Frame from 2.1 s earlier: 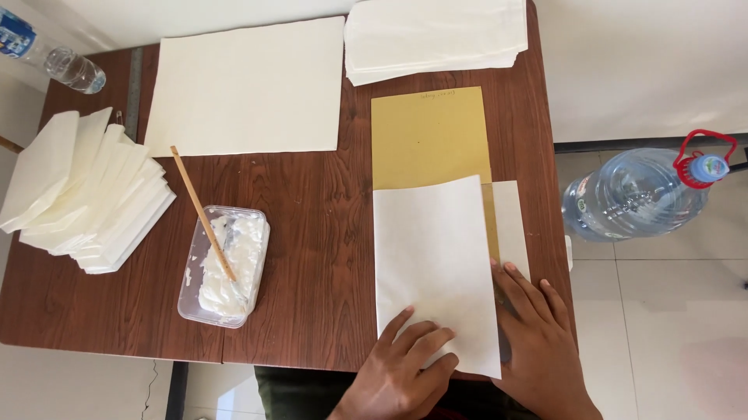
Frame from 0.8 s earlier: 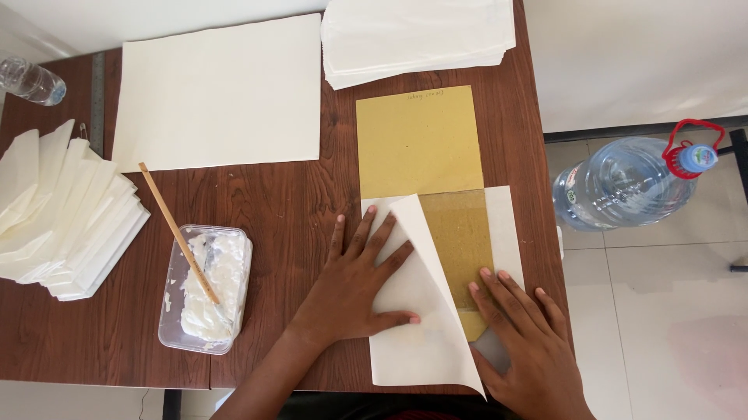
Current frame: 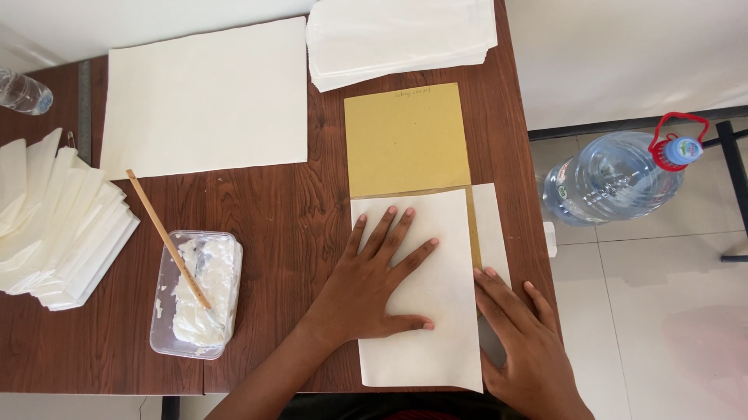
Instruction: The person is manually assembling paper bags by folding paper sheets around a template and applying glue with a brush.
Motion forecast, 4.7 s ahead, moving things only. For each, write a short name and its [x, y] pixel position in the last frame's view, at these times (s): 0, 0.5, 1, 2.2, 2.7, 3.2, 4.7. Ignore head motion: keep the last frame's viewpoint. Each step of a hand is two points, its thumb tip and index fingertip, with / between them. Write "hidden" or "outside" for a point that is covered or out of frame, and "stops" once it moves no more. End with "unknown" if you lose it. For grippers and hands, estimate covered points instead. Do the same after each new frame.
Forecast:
left hand: [437, 327]/[437, 239] [436, 324]/[436, 236] [441, 316]/[438, 235] [442, 298]/[443, 218] [432, 270]/[438, 215] [369, 249]/[375, 205] [371, 247]/[375, 202]
right hand: [487, 347]/[472, 294] [481, 342]/[468, 316] [490, 337]/[468, 316] [506, 321]/[492, 284] [437, 299]/[423, 260] [437, 287]/[426, 261] [388, 327]/[366, 272]

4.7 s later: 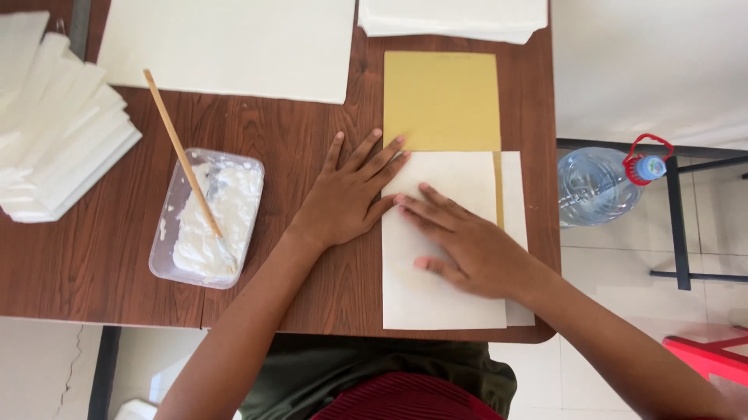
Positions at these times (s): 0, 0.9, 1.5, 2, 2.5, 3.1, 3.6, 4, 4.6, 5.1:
left hand: [399, 198]/[408, 155] [414, 216]/[418, 163] [397, 188]/[404, 150] [392, 183]/[387, 137] [388, 177]/[383, 158] [392, 174]/[383, 152] [397, 179]/[386, 152] [400, 184]/[386, 149] [402, 179]/[383, 150] [403, 178]/[384, 150]
right hand: [415, 271]/[396, 218] [463, 198]/[470, 168] [461, 194]/[472, 160] [463, 193]/[480, 156] [481, 173]/[489, 144] [410, 66]/[410, 42] [394, 82]/[403, 52] stops

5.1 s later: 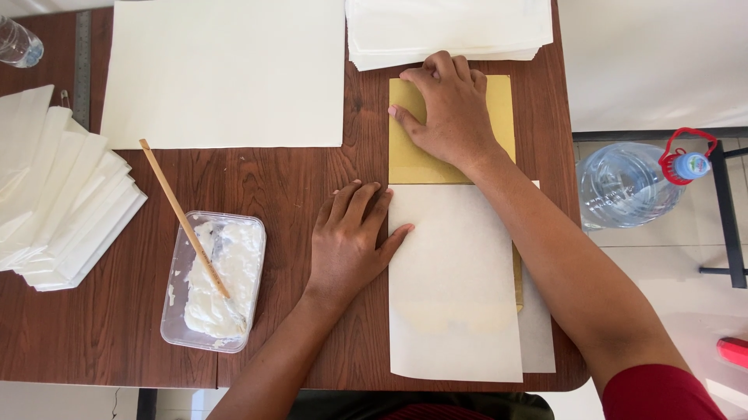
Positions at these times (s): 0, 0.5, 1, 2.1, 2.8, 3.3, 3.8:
left hand: [411, 222]/[387, 193] [412, 222]/[388, 193] [424, 244]/[423, 206] [443, 287]/[431, 209] [442, 299]/[434, 207] [431, 261]/[435, 208] [430, 260]/[431, 207]
right hand: [392, 110]/[404, 80] [429, 101]/[424, 74] [518, 224]/[517, 199] [532, 338]/[542, 292] [535, 322]/[534, 298] [431, 383]/[401, 333] outside/[384, 344]

